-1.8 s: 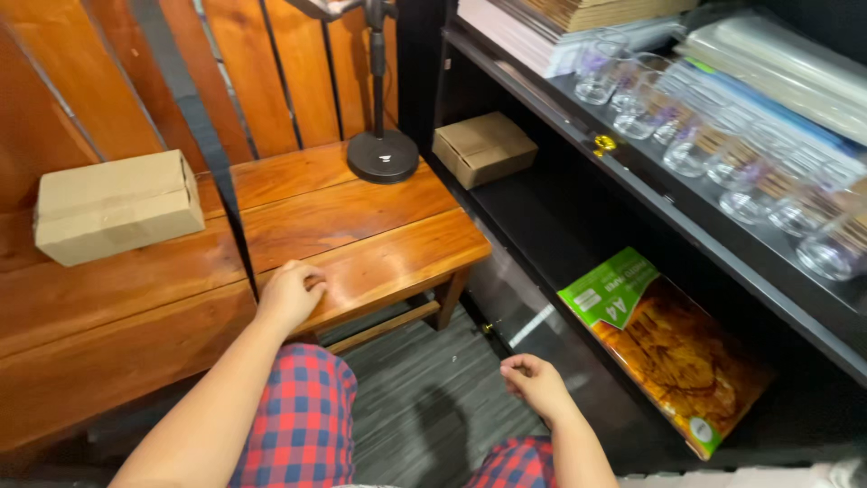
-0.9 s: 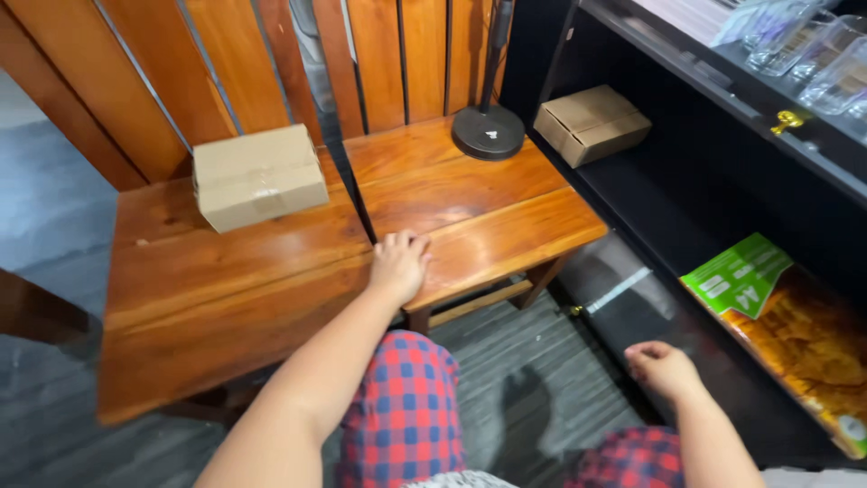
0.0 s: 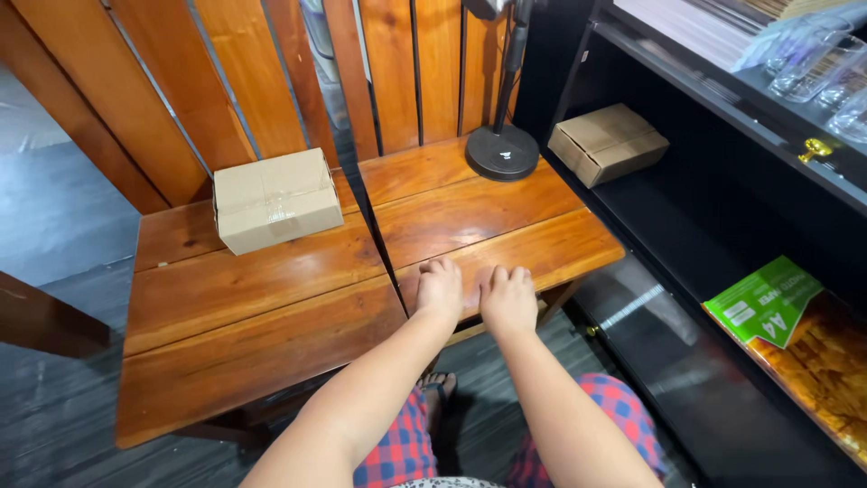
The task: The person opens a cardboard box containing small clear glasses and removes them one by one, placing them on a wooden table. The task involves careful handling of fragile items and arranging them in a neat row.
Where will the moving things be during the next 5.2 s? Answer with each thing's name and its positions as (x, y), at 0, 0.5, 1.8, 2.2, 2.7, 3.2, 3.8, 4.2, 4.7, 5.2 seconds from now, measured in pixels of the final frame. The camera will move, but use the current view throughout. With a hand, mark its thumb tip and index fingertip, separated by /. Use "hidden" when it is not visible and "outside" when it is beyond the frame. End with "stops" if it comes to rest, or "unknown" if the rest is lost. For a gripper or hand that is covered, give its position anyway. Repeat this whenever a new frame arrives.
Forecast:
cardboard box with dividers: (276, 201) (276, 201) (274, 193) (288, 202) (340, 241) (368, 265) stops
left hand: (463, 294)/(444, 264) (451, 279)/(441, 262) (241, 205)/(219, 212) (262, 219)/(230, 227) (318, 263)/(279, 268) (350, 303)/(313, 304) (350, 308)/(311, 305) (341, 289)/(302, 286) (310, 202)/(305, 208) (296, 210)/(300, 227)
right hand: (482, 285)/(497, 279) (481, 294)/(497, 274) (319, 208)/(345, 187) (328, 228)/(343, 207) (386, 268)/(402, 251) (419, 299)/(432, 278) (426, 304)/(436, 268) (434, 290)/(439, 265) (440, 284)/(440, 262) (438, 278)/(440, 265)

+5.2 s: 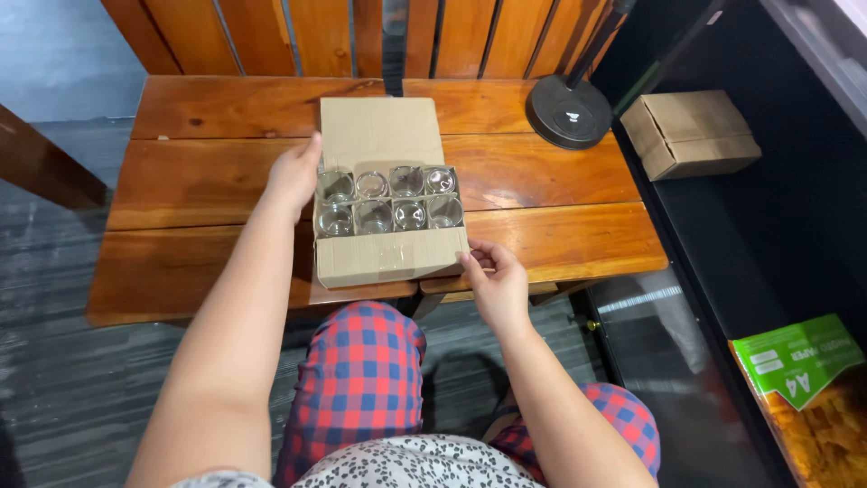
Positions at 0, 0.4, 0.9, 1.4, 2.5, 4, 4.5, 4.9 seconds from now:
cardboard box with dividers: (389, 220) (390, 223) (390, 222) (391, 221) (393, 221) (391, 240) (390, 235) (390, 228)
left hand: (320, 134)/(320, 152) (339, 282)/(317, 259) (337, 285)/(315, 263) (336, 275)/(331, 265) (322, 258)/(322, 250) (355, 373)/(346, 376) (389, 415)/(373, 395) (406, 399)/(384, 382)
right hand: (465, 257)/(471, 241) (469, 253)/(470, 243) (467, 249)/(467, 245) (459, 246)/(460, 238) (463, 247)/(460, 238) (469, 336)/(469, 316) (459, 352)/(463, 335) (470, 320)/(474, 309)

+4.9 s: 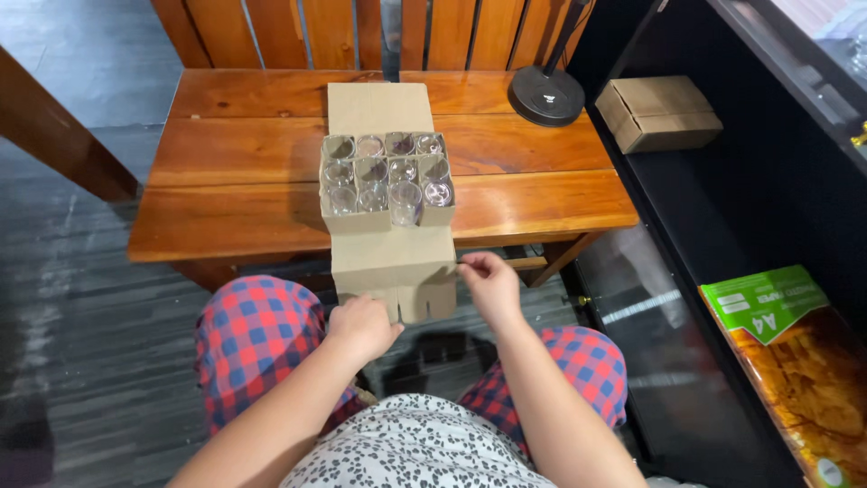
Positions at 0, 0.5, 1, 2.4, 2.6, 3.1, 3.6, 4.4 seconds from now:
small clear shot glass: (438, 192) (438, 193) (437, 193) (465, 160) (484, 156) (557, 161) (587, 154) (592, 122)
left hand: (400, 325)/(381, 316) (424, 205)/(423, 189) (425, 199)/(425, 189) (453, 146)/(443, 163) (478, 152)/(470, 160) (572, 179)/(555, 149) (594, 168)/(583, 143) (589, 138)/(575, 126)
right hand: (459, 268)/(462, 258) (442, 204)/(454, 189) (429, 206)/(441, 187) (466, 176)/(483, 149) (487, 179)/(509, 151) (550, 186)/(574, 169) (581, 164)/(600, 149) (579, 130)/(600, 121)

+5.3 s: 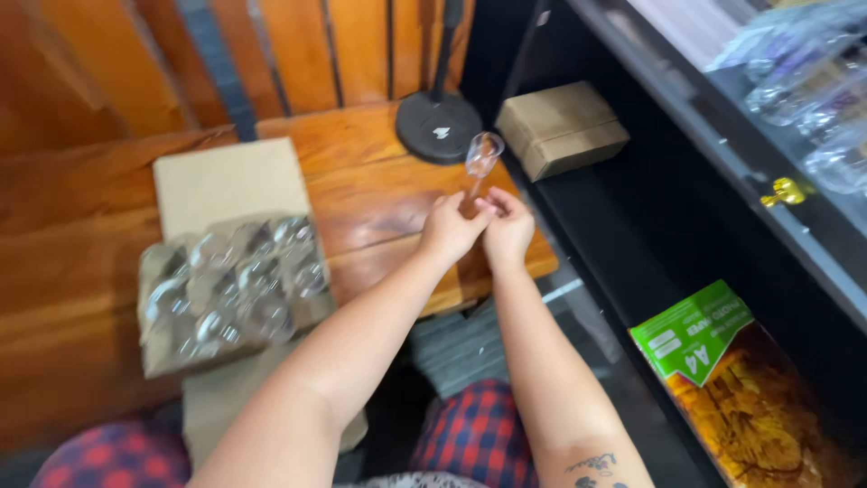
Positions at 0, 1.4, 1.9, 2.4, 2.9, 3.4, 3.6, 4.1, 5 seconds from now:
small clear shot glass: (310, 277) (305, 262) (304, 262) (309, 248) (401, 233) (486, 215) (499, 205) (501, 183) (500, 177)
left hand: (490, 205)/(465, 196) (285, 288)/(276, 257) (286, 291)/(275, 259) (293, 286)/(280, 238) (401, 260)/(388, 220) (485, 232)/(475, 209) (500, 219)/(488, 199) (503, 194)/(491, 182) (509, 201)/(488, 176)
right hand: (475, 199)/(493, 189) (306, 293)/(308, 248) (300, 293)/(307, 248) (299, 281)/(313, 231) (380, 260)/(412, 220) (480, 232)/(505, 207) (492, 218)/(517, 194) (495, 192)/(520, 173) (488, 192)/(521, 173)

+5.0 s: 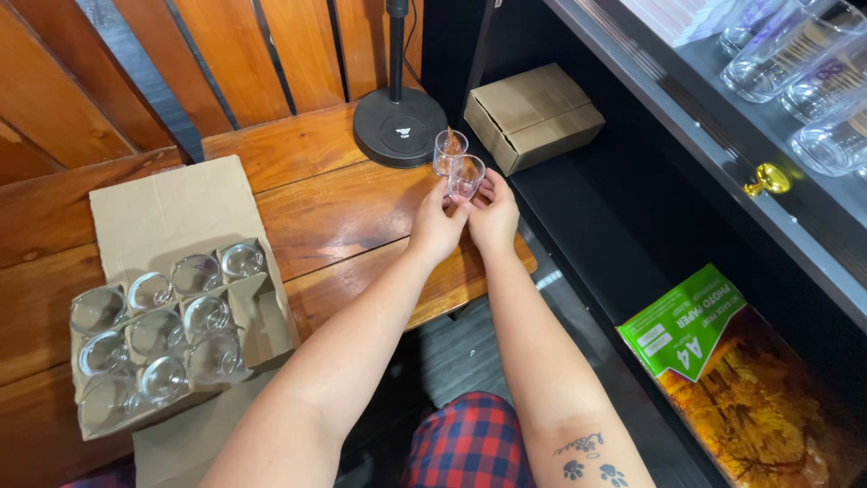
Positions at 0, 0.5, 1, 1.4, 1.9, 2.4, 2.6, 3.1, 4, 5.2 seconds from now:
small clear shot glass: (217, 359) (217, 359) (217, 359) (210, 353) (218, 354) (217, 353) (213, 348) (313, 296) (476, 244) (477, 203)
left hand: (472, 204)/(448, 178) (448, 252)/(432, 233) (308, 328)/(295, 306) (202, 375)/(184, 343) (194, 399)/(177, 354) (198, 396)/(181, 349) (198, 393)/(178, 340) (301, 346)/(283, 292) (474, 263)/(461, 239) (474, 225)/(460, 200)
right hand: (452, 195)/(486, 171) (426, 235)/(443, 221) (287, 304)/(293, 293) (214, 382)/(215, 341) (209, 400)/(210, 341) (206, 401)/(219, 340) (205, 391)/(213, 336) (304, 339)/(324, 280) (464, 261)/(491, 233) (463, 216)/(492, 194)

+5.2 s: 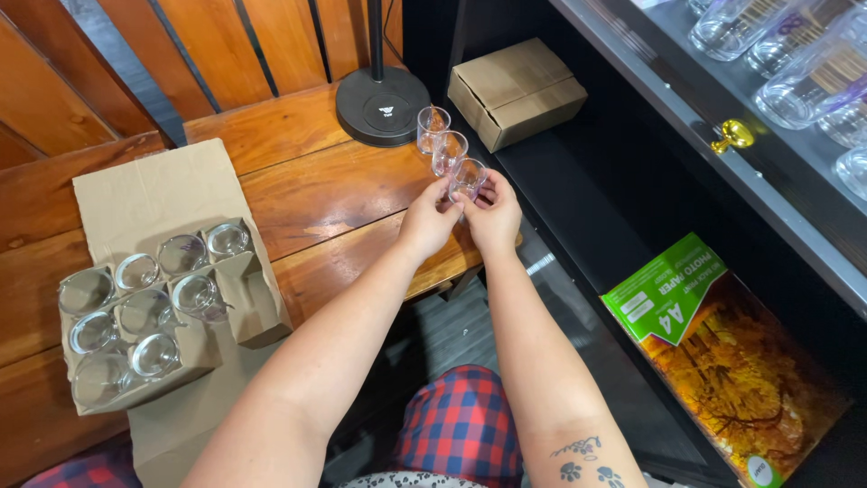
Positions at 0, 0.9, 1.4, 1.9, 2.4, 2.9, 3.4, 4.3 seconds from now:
small clear shot glass: (198, 296) (198, 296) (198, 296) (198, 296) (199, 298) (205, 292) (204, 295) (257, 255)
left hand: (463, 203)/(449, 178) (459, 253)/(444, 217) (352, 337)/(339, 282) (207, 345)/(203, 314) (174, 337)/(161, 306) (170, 323)/(164, 296) (168, 321)/(170, 296) (220, 275)/(210, 261)
right hand: (452, 194)/(481, 171) (454, 226)/(474, 208) (339, 282)/(349, 261) (206, 310)/(210, 293) (200, 325)/(190, 288) (205, 323)/(208, 281) (184, 336)/(200, 290) (225, 295)/(256, 244)

